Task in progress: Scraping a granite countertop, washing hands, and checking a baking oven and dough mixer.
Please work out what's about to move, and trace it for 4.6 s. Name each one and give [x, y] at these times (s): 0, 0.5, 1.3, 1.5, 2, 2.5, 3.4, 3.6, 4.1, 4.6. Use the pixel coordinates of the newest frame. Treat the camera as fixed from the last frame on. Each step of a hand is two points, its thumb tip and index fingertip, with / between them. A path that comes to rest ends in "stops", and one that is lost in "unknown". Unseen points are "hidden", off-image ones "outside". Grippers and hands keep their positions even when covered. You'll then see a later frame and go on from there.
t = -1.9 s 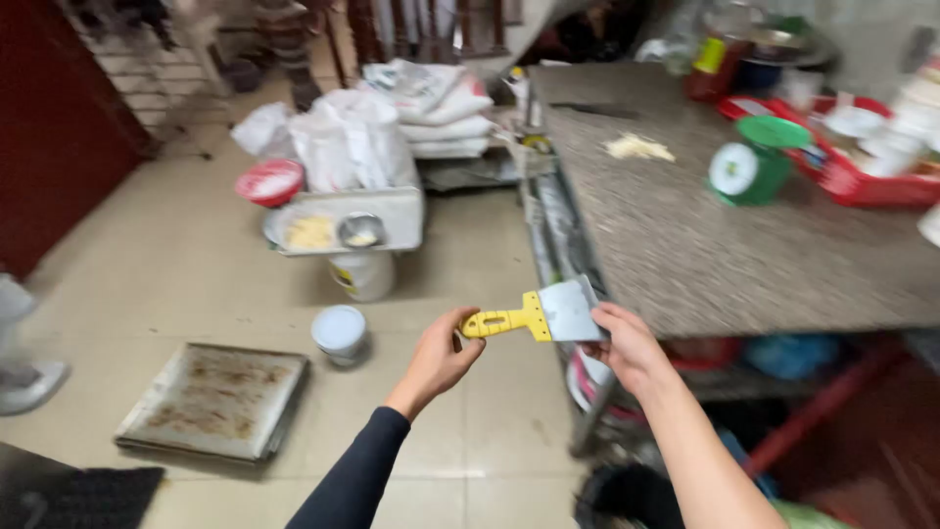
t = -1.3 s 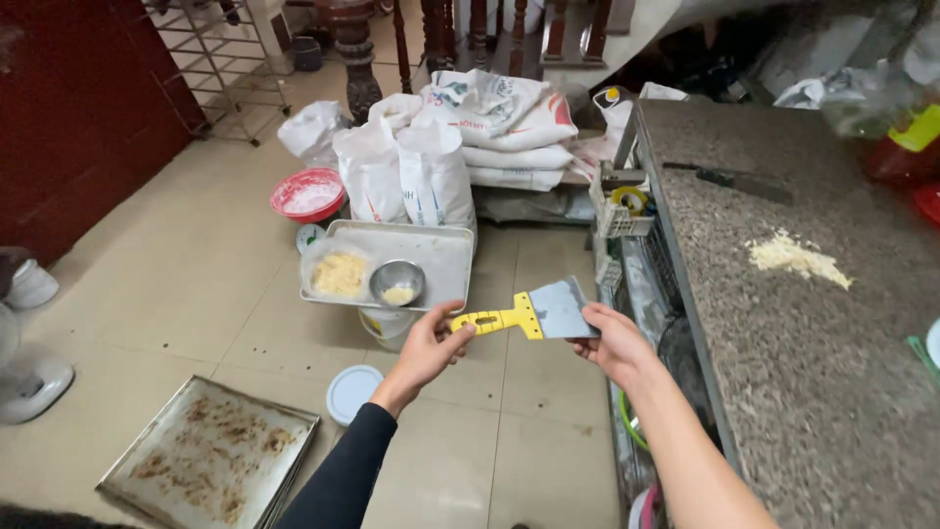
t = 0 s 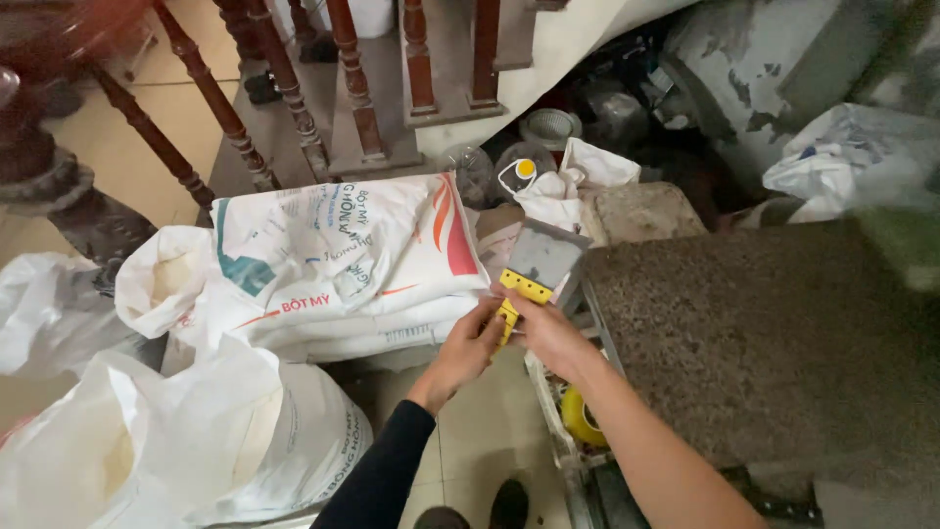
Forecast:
yellow-handled metal scraper: [527, 285] [553, 194] [568, 186] [608, 169] [598, 158] [465, 177] [478, 138] [489, 141] [563, 125] [519, 177]
white sack with blue and teal print: [316, 242] [311, 243] [378, 187] [482, 98] [517, 172] [472, 186] [449, 170] [453, 168] [492, 187] [462, 216]
left hand: [501, 320]/[508, 308] [416, 236]/[402, 221] [427, 127]/[421, 125] [475, 59]/[476, 50] [477, 176]/[475, 167] [426, 200]/[422, 201] [452, 171]/[441, 174] [458, 168]/[449, 168] [431, 214]/[423, 211] [421, 232]/[396, 212]
right hand: [513, 293]/[492, 292] [544, 205]/[539, 214] [554, 194]/[554, 203] [589, 177]/[589, 190] [575, 156]/[584, 172] [452, 191]/[474, 191] [481, 152]/[491, 143] [491, 153]/[502, 146] [559, 140]/[572, 130] [512, 188]/[531, 184]

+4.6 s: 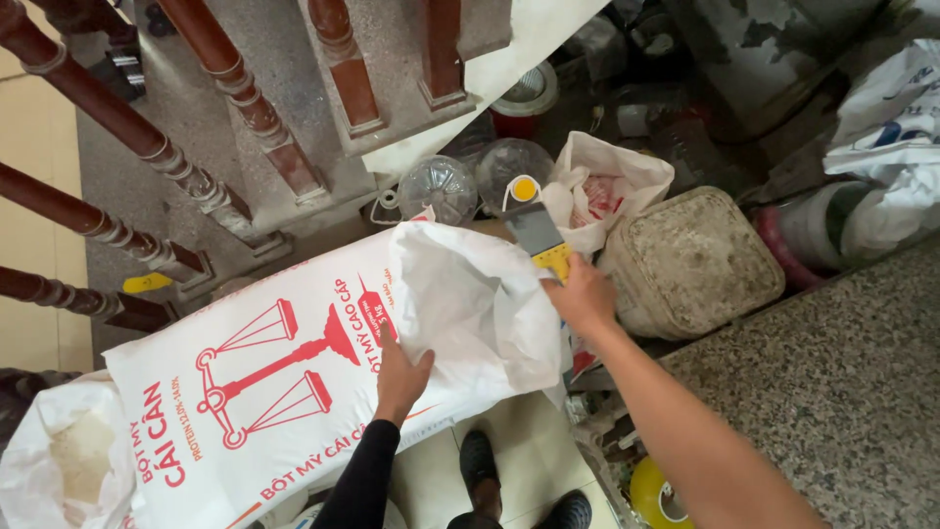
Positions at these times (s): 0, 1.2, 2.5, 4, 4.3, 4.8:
yellow-handled metal scraper: [549, 256] outside outside outside outside outside
white sack with blue and teal print: [473, 309] [445, 266] stops
pair of black-handled knives: hidden outside outside [622, 442] stops
left hand: [427, 353]/[382, 326] outside outside outside/[643, 512] outside outside
right hand: [544, 277]/[568, 262] outside outside outside outside outside

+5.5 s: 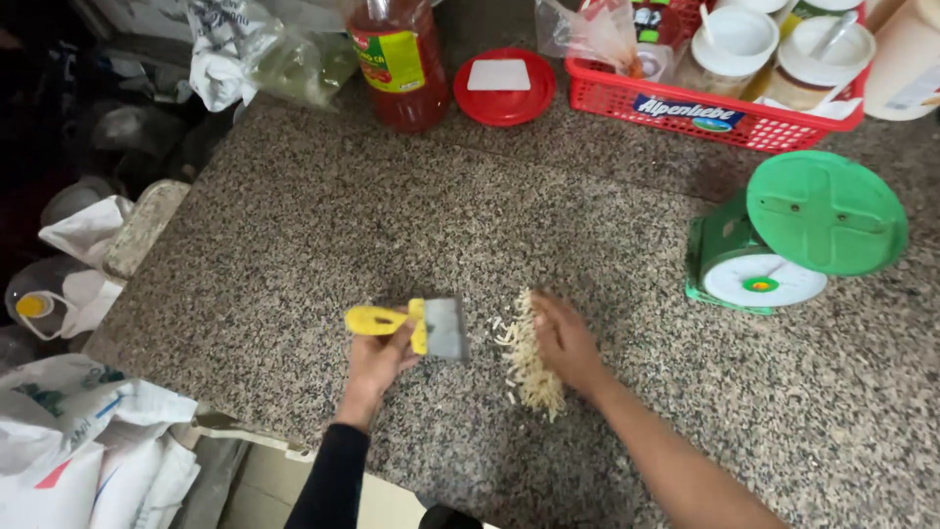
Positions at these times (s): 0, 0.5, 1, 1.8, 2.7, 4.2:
yellow-handled metal scraper: [414, 325] [502, 266] [426, 324] [495, 343] [178, 452] outside
white sack with blue and teal print: [81, 404] [81, 404] [81, 404] [81, 404] [81, 404] [13, 418]
left hand: [408, 323]/[408, 313] [507, 271]/[505, 263] [429, 321]/[434, 308] [490, 336]/[493, 326] [158, 457]/[171, 438] outside
right hand: [536, 319]/[534, 296] [528, 352]/[566, 306] [520, 355]/[539, 307] [561, 297]/[555, 300] [326, 295]/[321, 302] outside

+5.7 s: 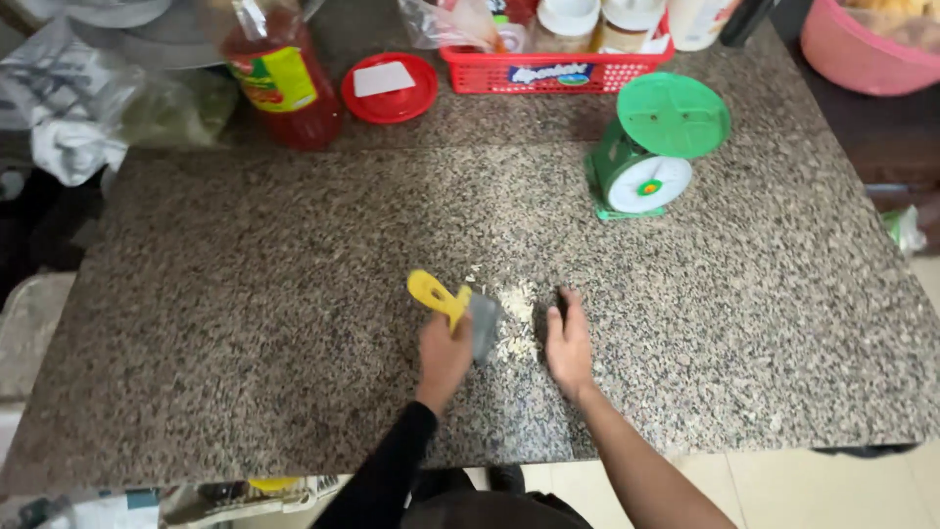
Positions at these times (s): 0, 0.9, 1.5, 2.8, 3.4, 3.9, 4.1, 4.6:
yellow-handled metal scraper: [460, 310] [466, 228] [531, 270] [445, 346] [465, 364] outside outside outside
left hand: [466, 315]/[461, 306] [469, 238]/[469, 223] [524, 276]/[532, 263] [455, 351]/[446, 344] [480, 364]/[481, 358] outside outside outside
right hand: [555, 309]/[562, 289] [559, 325]/[580, 304] [560, 318]/[576, 300] [530, 335]/[521, 318] [519, 331]/[500, 318] [190, 494]/[171, 480] outside outside

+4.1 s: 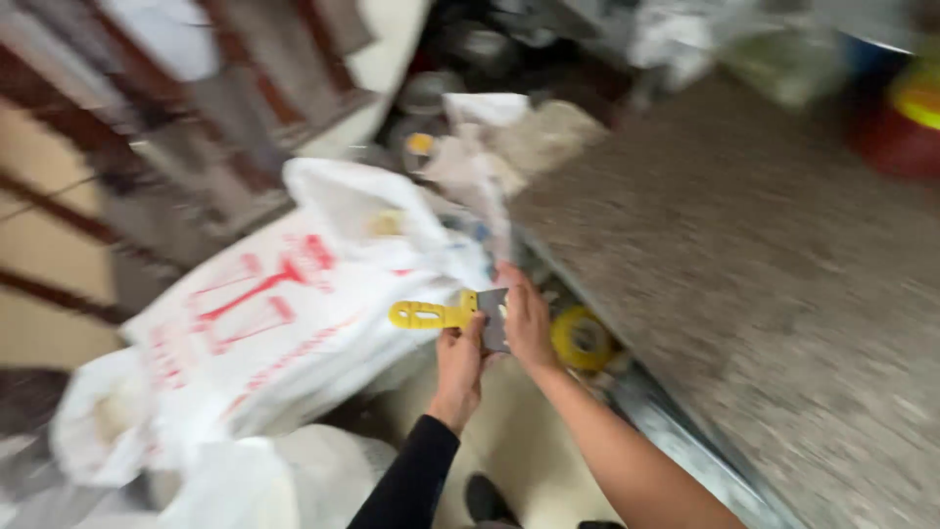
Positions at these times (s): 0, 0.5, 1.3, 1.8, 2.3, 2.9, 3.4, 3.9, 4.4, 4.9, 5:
yellow-handled metal scraper: [463, 312] [322, 258] [321, 199] [474, 151] [641, 265] [554, 141] [783, 447] [581, 115] [833, 479] [604, 99] [624, 109]
white sack with blue and teal print: [382, 220] [382, 220] [409, 236] [399, 226] stops
left hand: [479, 315]/[482, 311] [334, 251]/[344, 252] [328, 194]/[337, 202] [483, 161]/[481, 169] [635, 283]/[630, 285] [571, 160]/[567, 157] [759, 438]/[757, 432] [595, 130]/[588, 119] [801, 470]/[808, 469] [617, 113]/[615, 105] [630, 117]/[624, 109]
right hand: [513, 288]/[502, 267] [368, 203]/[353, 201] [398, 146]/[391, 159] [580, 176]/[580, 179] [804, 309]/[795, 308] [888, 351]/[872, 344] outside [880, 321]/[863, 319] outside outside/[922, 325] outside/[934, 335]

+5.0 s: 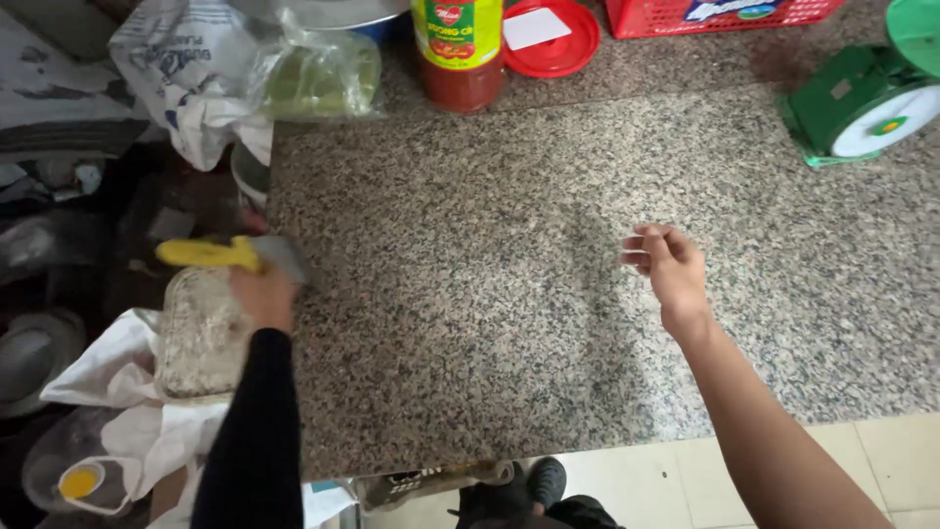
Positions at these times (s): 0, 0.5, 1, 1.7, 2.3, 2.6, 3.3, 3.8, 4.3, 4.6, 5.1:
yellow-handled metal scraper: [242, 256] [759, 420] [312, 211] [767, 373] [463, 163] [837, 370] [520, 121] [843, 314] [552, 97] [902, 349] [593, 86]
left hand: [258, 257]/[243, 254] [725, 431]/[713, 431] [312, 208]/[325, 193] [762, 397]/[759, 380] [483, 180]/[468, 159] [813, 383]/[801, 375] [536, 144]/[531, 134] [834, 340]/[827, 327] [566, 114]/[557, 88] [862, 367]/[854, 363] [606, 103]/[601, 80]
right hand: [652, 230]/[636, 233] [884, 285]/[863, 281] [739, 248]/[719, 245] outside/[899, 289] [838, 217]/[787, 216] outside/[922, 266] [893, 258]/[861, 256] outside outside/[931, 265] outside outside

